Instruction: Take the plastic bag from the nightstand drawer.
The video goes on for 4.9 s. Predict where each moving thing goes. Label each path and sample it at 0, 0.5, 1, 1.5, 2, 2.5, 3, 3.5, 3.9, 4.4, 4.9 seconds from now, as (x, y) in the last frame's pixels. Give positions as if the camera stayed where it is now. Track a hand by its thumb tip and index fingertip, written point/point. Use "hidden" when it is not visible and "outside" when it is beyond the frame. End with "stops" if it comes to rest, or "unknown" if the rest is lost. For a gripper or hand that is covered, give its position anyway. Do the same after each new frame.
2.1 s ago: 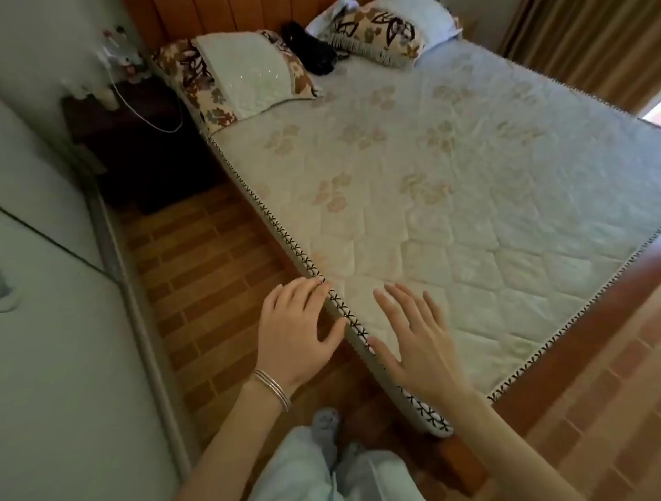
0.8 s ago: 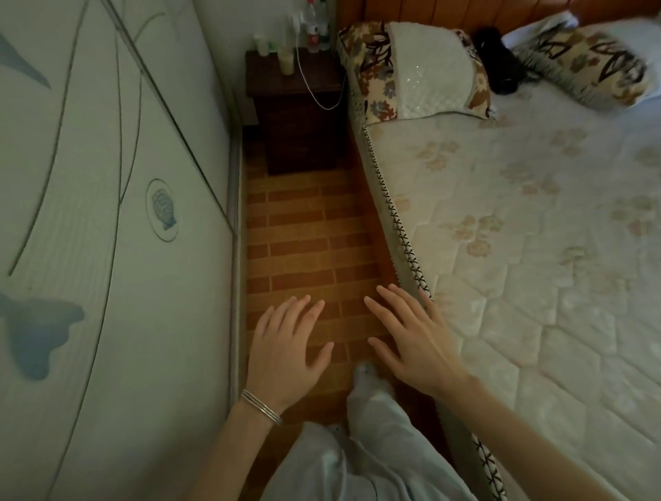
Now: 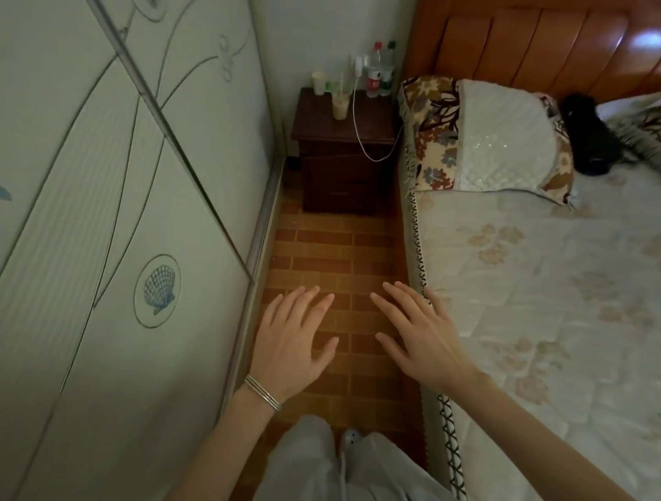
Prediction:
dark wooden drawer: (339, 195) (339, 195) (339, 195) (339, 195) (339, 195) (339, 195) (339, 195) (339, 195) (339, 196) (338, 203) (339, 215)
left hand: (337, 335)/(328, 297) (314, 220)/(309, 199) (306, 161)/(303, 147) (326, 118)/(321, 108) (327, 105)/(324, 99) (322, 147)/(322, 142) (325, 198)/(325, 192) (324, 206)/(325, 199) (323, 205)/(324, 198) (322, 209)/(323, 200) (324, 214)/(324, 205)
right hand: (378, 332)/(375, 296) (347, 220)/(348, 199) (334, 157)/(337, 143) (355, 114)/(354, 105) (351, 104)/(351, 99) (337, 144)/(338, 139) (339, 201)/(337, 191) (338, 204)/(338, 196) (341, 195)/(341, 192) (340, 206)/(340, 201) (340, 218)/(341, 215)

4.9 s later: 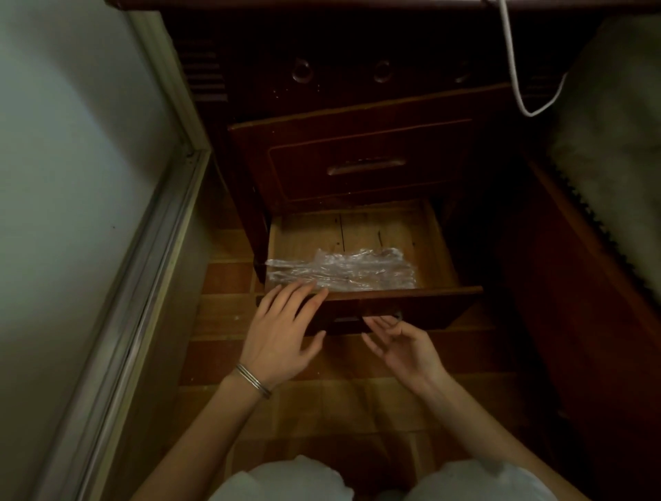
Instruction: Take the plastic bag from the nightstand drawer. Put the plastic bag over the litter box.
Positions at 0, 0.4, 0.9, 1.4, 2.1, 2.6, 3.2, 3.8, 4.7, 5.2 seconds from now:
clear plastic bag: (346, 272) (346, 272) (340, 276) (350, 244) (387, 354) (374, 319) (394, 313) (378, 324) (480, 302) hidden
dark wooden drawer: (369, 312) (367, 315) (367, 315) (367, 315) (367, 315) (364, 310) (358, 279) (354, 240) (400, 149) hidden
left hand: (325, 330)/(322, 292) (319, 306)/(314, 272) (324, 295)/(318, 265) (318, 288)/(313, 247) (320, 377)/(327, 349) (302, 363)/(316, 324) (327, 319)/(334, 283) (348, 272)/(352, 237) (419, 228)/(400, 230) unknown
right hand: (382, 333)/(381, 319) (375, 297)/(361, 282) (361, 294)/(348, 257) (375, 259)/(368, 231) (424, 374)/(413, 355) (414, 326)/(412, 311) (421, 328)/(425, 317) (405, 332)/(407, 317) (563, 318)/(533, 279) unknown

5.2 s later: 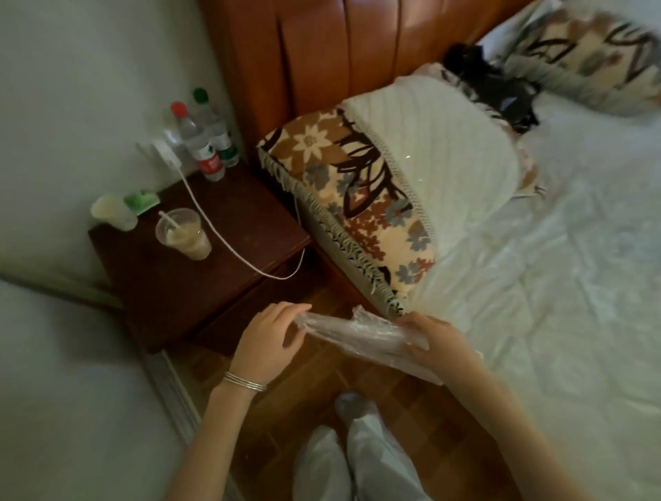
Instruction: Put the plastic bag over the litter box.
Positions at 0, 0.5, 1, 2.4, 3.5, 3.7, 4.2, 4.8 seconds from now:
clear plastic bag: (372, 340) outside outside hidden hidden hidden hidden hidden
left hand: (307, 328)/(310, 308) (442, 386)/(466, 354) outside unknown
right hand: (401, 342)/(394, 319) outside outside unknown

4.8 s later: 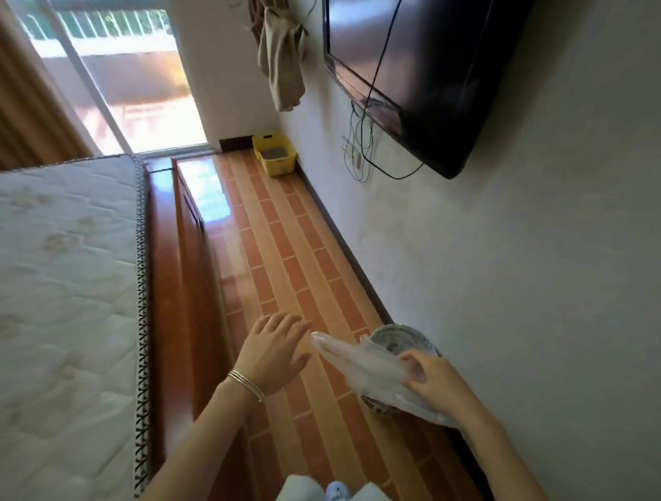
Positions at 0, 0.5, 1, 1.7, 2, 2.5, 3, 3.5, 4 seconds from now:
clear plastic bag: (377, 375) (316, 282) (267, 209) (242, 137) (232, 129) (207, 95) (205, 83) (199, 63) (183, 49)
left hand: (307, 361)/(308, 329) (262, 282)/(262, 267) (229, 211)/(231, 194) (211, 139)/(211, 129) (201, 138)/(200, 127) (180, 90)/(181, 83) (179, 84)/(179, 78) (177, 59)/(177, 56) (162, 50)/(164, 47)
right hand: (405, 378)/(395, 359) (336, 284)/(330, 273) (281, 211)/(278, 203) (253, 135)/(249, 131) (243, 127)/(240, 123) (216, 96)/(214, 93) (215, 83)/(213, 81) (207, 63)/(205, 61) (191, 50)/(189, 48)

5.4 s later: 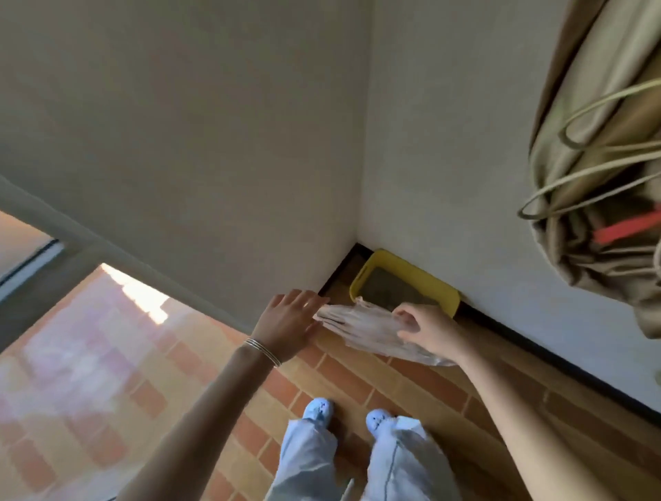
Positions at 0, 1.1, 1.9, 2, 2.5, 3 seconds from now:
clear plastic bag: (374, 332) (369, 344) (362, 364) (362, 364) (348, 362) (344, 365)
left hand: (317, 325)/(323, 302) (346, 341)/(354, 330) (347, 351)/(351, 337) (347, 352)/(351, 338) (342, 352)/(345, 337) (338, 356)/(338, 346)
right hand: (396, 331)/(393, 315) (378, 345)/(378, 339) (370, 352)/(365, 339) (366, 351)/(361, 338) (355, 351)/(355, 339) (347, 352)/(349, 339)

